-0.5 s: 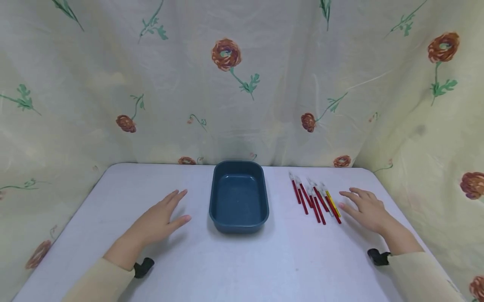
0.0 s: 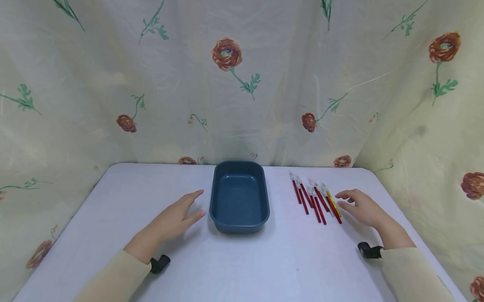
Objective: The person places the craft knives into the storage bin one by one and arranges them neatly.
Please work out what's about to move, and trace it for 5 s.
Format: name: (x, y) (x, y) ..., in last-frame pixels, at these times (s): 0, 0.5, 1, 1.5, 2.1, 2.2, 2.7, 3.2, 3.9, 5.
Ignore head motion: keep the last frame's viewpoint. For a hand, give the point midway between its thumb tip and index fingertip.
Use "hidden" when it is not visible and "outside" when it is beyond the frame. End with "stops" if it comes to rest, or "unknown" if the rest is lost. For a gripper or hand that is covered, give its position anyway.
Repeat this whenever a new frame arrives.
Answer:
yellow craft knife: (332, 201) (332, 201) (332, 201) (333, 201) (334, 200) (334, 200) (336, 201) (338, 200) (330, 192) (290, 177)
left hand: (213, 197) (221, 197) (224, 197) (226, 199) stops
right hand: (334, 198) (332, 199) (332, 200) (332, 200) (333, 202) (333, 202) (333, 202) (334, 199) (327, 191) (291, 177)

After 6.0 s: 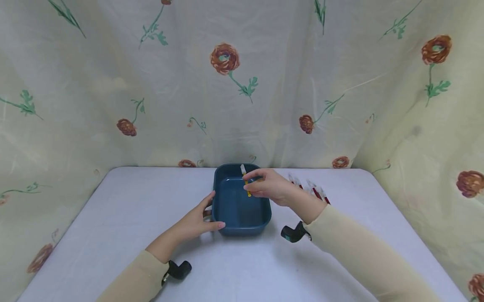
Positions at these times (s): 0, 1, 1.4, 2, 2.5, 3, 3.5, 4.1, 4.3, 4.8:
yellow craft knife: (247, 181) (226, 192) (225, 197) (222, 199) stops
right hand: (249, 181) (231, 192) (229, 196) (229, 198) (231, 196) (236, 193) (248, 188) (276, 181) (285, 181) (313, 182)

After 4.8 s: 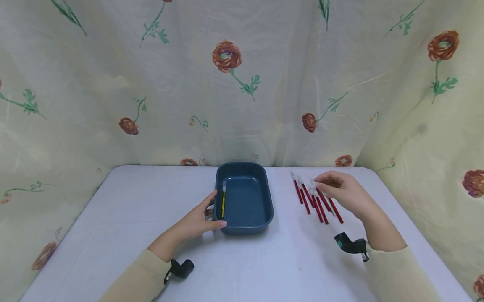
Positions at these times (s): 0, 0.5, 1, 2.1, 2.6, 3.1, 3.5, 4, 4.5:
red craft knife: (334, 206) (334, 206) (334, 206) (336, 206) (337, 206) (338, 201) (335, 193) (323, 183) (299, 176)
right hand: (315, 181) (329, 194) (332, 202) (335, 208) (335, 207) (335, 202) (332, 193) (320, 184) (300, 181)

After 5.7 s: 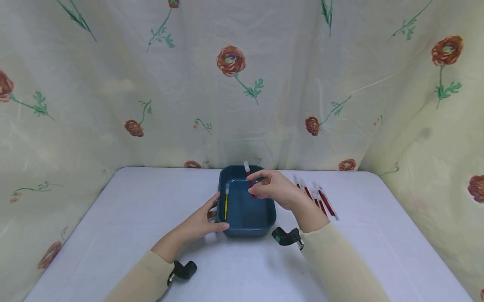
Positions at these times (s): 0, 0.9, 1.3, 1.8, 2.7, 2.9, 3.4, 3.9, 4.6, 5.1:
red craft knife: (250, 179) (234, 193) (232, 197) (231, 199) stops
right hand: (253, 183) (238, 194) (236, 198) (236, 199) (238, 196) (240, 193) (251, 188) (265, 186) (295, 184) (313, 188)

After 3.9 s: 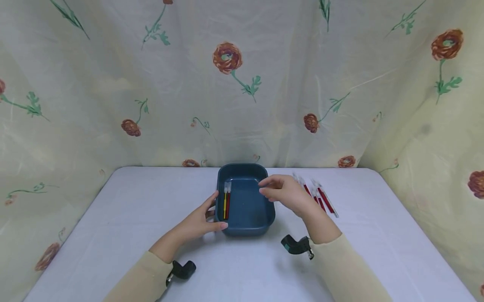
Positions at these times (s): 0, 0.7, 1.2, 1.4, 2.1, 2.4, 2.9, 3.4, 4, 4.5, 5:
right hand: (264, 185) (294, 183) (312, 186) (317, 187) (327, 197) (328, 198) (330, 201) (332, 202) (332, 202) (330, 197) (323, 193)

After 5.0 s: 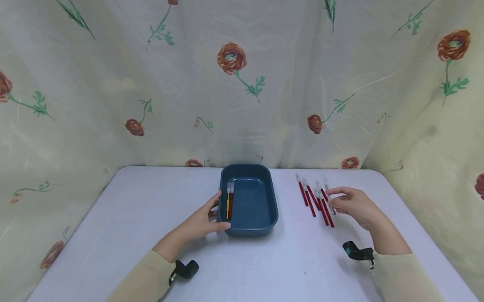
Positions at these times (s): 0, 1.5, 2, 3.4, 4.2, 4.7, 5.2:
silver craft knife: (330, 195) (278, 183) (260, 184) (239, 195) (236, 197) stops
right hand: (326, 194) (281, 185) (264, 185) (243, 195) stops

